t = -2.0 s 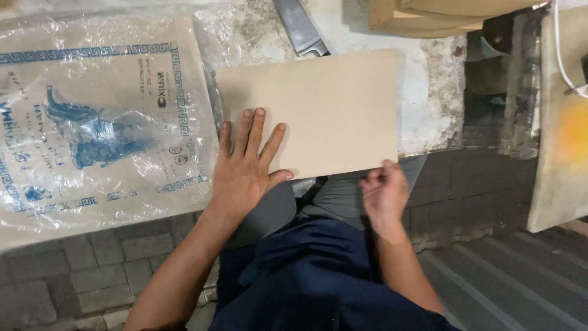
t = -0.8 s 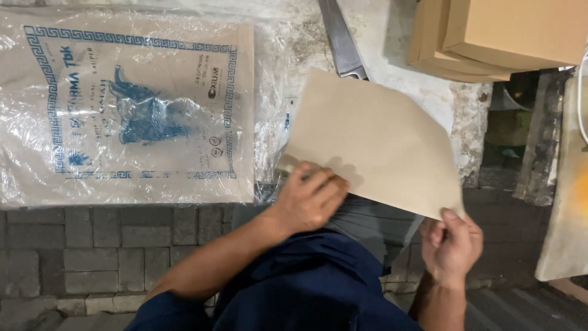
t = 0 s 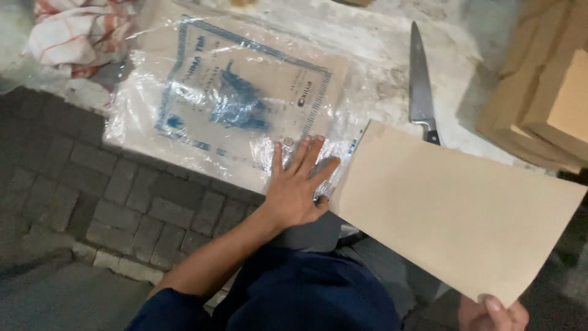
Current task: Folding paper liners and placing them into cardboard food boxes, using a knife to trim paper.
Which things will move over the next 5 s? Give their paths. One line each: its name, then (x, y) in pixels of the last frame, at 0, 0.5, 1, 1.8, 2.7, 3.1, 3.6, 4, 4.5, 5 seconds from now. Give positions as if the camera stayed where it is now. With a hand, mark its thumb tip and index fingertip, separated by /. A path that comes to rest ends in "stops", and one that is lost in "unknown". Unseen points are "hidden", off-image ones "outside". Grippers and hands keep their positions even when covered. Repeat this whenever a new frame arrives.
black-handled kitchen knife: (421, 92) (421, 92) (421, 92) (471, 154) (417, 261) (409, 251) (413, 227) (424, 229) (414, 255) (419, 239)
brown paper liner sheet: (455, 211) (432, 211) (435, 185) (394, 133) (406, 133) (407, 140) (405, 133) (405, 135) (404, 168) (403, 168)
left hand: (325, 197)/(337, 159) (305, 177)/(319, 154) (371, 200)/(355, 142) (355, 127)/(357, 115) (430, 181)/(426, 135) (426, 199)/(430, 152) (441, 198)/(449, 153) (439, 201)/(450, 154) (444, 218)/(453, 176) (441, 209)/(452, 170)
right hand: (474, 289)/(491, 298) (482, 288)/(486, 280) (517, 189)/(533, 189) (465, 205)/(485, 181) (413, 309)/(413, 289) (400, 287)/(398, 278) (403, 246)/(399, 240) (411, 255)/(406, 251) (399, 280)/(395, 276) (401, 260)/(396, 255)

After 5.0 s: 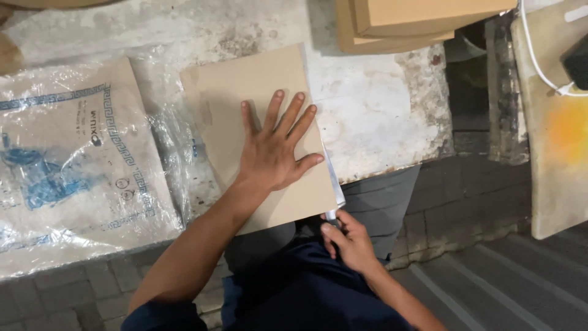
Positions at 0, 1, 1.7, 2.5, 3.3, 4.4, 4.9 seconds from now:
black-handled kitchen knife: (336, 191) (325, 188) (357, 182) (383, 212) (325, 179) (359, 168) (255, 68)
brown paper liner sheet: (260, 138) (260, 167) (264, 175) (262, 176) (254, 179) (249, 187) (255, 179)
left hand: (323, 157)/(314, 109) (318, 150)/(306, 99) (313, 151)/(289, 92) (317, 239)/(316, 242) (302, 120)/(288, 81) (272, 160)/(265, 137) (261, 259)/(258, 226)
right hand: (326, 225)/(322, 221) (315, 218)/(314, 213) (347, 228)/(345, 223) (376, 250)/(373, 244) (321, 209)/(319, 210) (373, 211)/(374, 187) (315, 92)/(309, 59)

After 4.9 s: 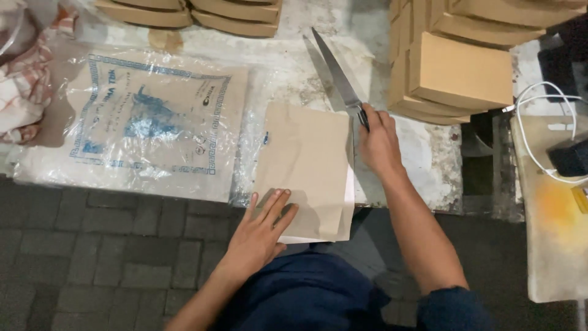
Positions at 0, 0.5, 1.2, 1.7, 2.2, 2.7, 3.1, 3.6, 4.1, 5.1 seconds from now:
black-handled kitchen knife: (344, 86) (333, 57) stops
brown paper liner sheet: (303, 173) (304, 169) (307, 162) (309, 165) (317, 119) (403, 169) (346, 136) (323, 134) (317, 146) (314, 144)
brown paper half sheet: hidden hidden hidden hidden (282, 81) (287, 113) (282, 79) stops
left hand: (282, 247)/(296, 208) (287, 226)/(293, 211) (290, 231)/(301, 176) (299, 237)/(306, 192) (311, 193)/(314, 144) (298, 186)/(289, 154) (299, 189)/(323, 160) (290, 173)/(291, 172) (284, 172)/(274, 171) (293, 154)/(299, 140)
right hand: (364, 127)/(366, 104) (349, 95)/(350, 76) (344, 230)/(356, 216) (346, 212)/(344, 207) (355, 139)/(363, 138) (451, 215)/(461, 208) (398, 151)/(410, 138) (375, 198)/(362, 172) (358, 169)/(358, 177) (353, 170)/(363, 176)

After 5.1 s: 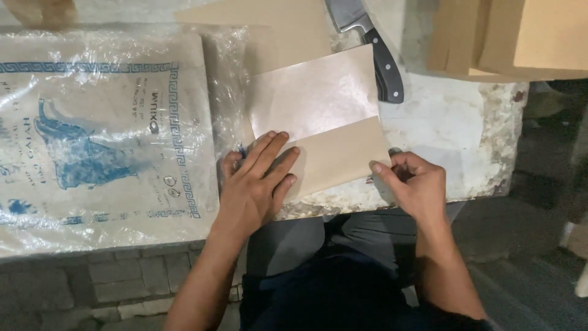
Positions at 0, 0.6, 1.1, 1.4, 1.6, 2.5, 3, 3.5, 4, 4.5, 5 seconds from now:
black-handled kitchen knife: (354, 20) (354, 20) (354, 20) (354, 20) (354, 20) (433, 163) (384, 284) (392, 281) (394, 268) (379, 228) (370, 231)
brown paper liner sheet: (322, 143) (323, 142) (330, 145) (329, 149) (328, 148) (339, 157) (346, 162) (360, 148) (363, 154) (363, 129) (362, 153)
left hand: (296, 176)/(302, 152) (296, 174)/(300, 149) (301, 202)/(300, 152) (302, 205)/(294, 150) (305, 207)/(291, 151) (337, 206)/(327, 178) (302, 176)/(300, 147) (330, 164)/(322, 134) (323, 173)/(323, 145) (393, 153)/(391, 112) (396, 185)/(397, 137)
right hand: (375, 165)/(389, 170) (374, 160)/(388, 169) (292, 234)/(298, 193) (344, 214)/(337, 187) (408, 194)/(418, 165) (410, 185)/(397, 160) (394, 303)/(382, 287) (394, 292)/(387, 291) (392, 280)/(380, 270) (366, 239)/(352, 237) (353, 238)/(340, 243)

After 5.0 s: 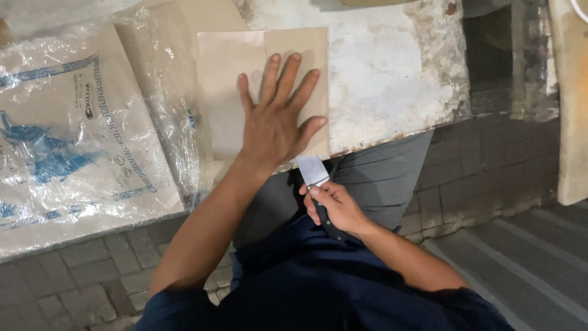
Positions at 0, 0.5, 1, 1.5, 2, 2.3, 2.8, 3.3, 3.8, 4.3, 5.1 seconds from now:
black-handled kitchen knife: (312, 171) (319, 159) (334, 144) (334, 160) (336, 141) (340, 132) (372, 122) (302, 19) (238, 26) outside outside
brown paper liner sheet: (285, 94) (286, 87) (285, 86) (293, 103) (292, 102) (294, 102) (275, 110) (262, 113) (144, 161) (41, 181) (183, 134)
brown cardboard food box: hidden hidden hidden hidden hidden hidden hidden outside outside outside (241, 113)
left hand: (326, 118)/(316, 70) (331, 112)/(322, 66) (332, 112)/(323, 64) (336, 100)/(334, 53) (335, 99)/(331, 52) (336, 99)/(332, 52) (316, 96)/(304, 39) (293, 80)/(294, 72) (133, 172)/(117, 156) (82, 219)/(97, 226) (193, 140)/(173, 109)
right hand: (311, 187)/(302, 195) (313, 174)/(304, 183) (324, 165)/(314, 178) (325, 183)/(315, 193) (323, 165)/(313, 175) (327, 159)/(318, 179) (378, 174)/(385, 134) (346, 78)/(343, 37) (284, 75)/(275, 38) outside (286, 162)/(305, 130)

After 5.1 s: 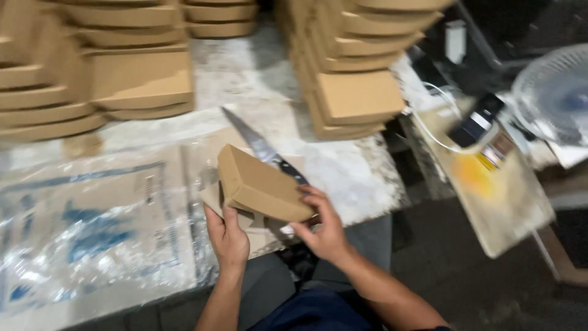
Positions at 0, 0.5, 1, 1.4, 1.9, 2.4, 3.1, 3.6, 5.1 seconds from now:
brown paper liner sheet: (219, 202) (238, 221) (221, 223) (205, 224) (182, 226) (246, 205) (265, 211) (262, 212) (264, 222)
brown cardboard food box: (262, 187) (271, 203) (269, 214) (277, 187) (287, 165) (267, 172) (265, 179) (261, 180) (264, 190)
left hand: (226, 205)/(215, 186) (262, 224)/(240, 195) (252, 238)/(243, 209) (257, 253)/(249, 223) (177, 235)/(134, 226) (292, 207)/(290, 184) (228, 221)/(229, 209) (222, 223)/(225, 209) (224, 232)/(222, 217)
right hand: (290, 224)/(303, 199) (304, 248)/(310, 214) (331, 178)/(313, 182) (343, 199)/(316, 185) (318, 178)/(321, 164) (301, 189)/(300, 174) (302, 185)/(310, 162) (294, 227)/(296, 210) (305, 228)/(297, 200)

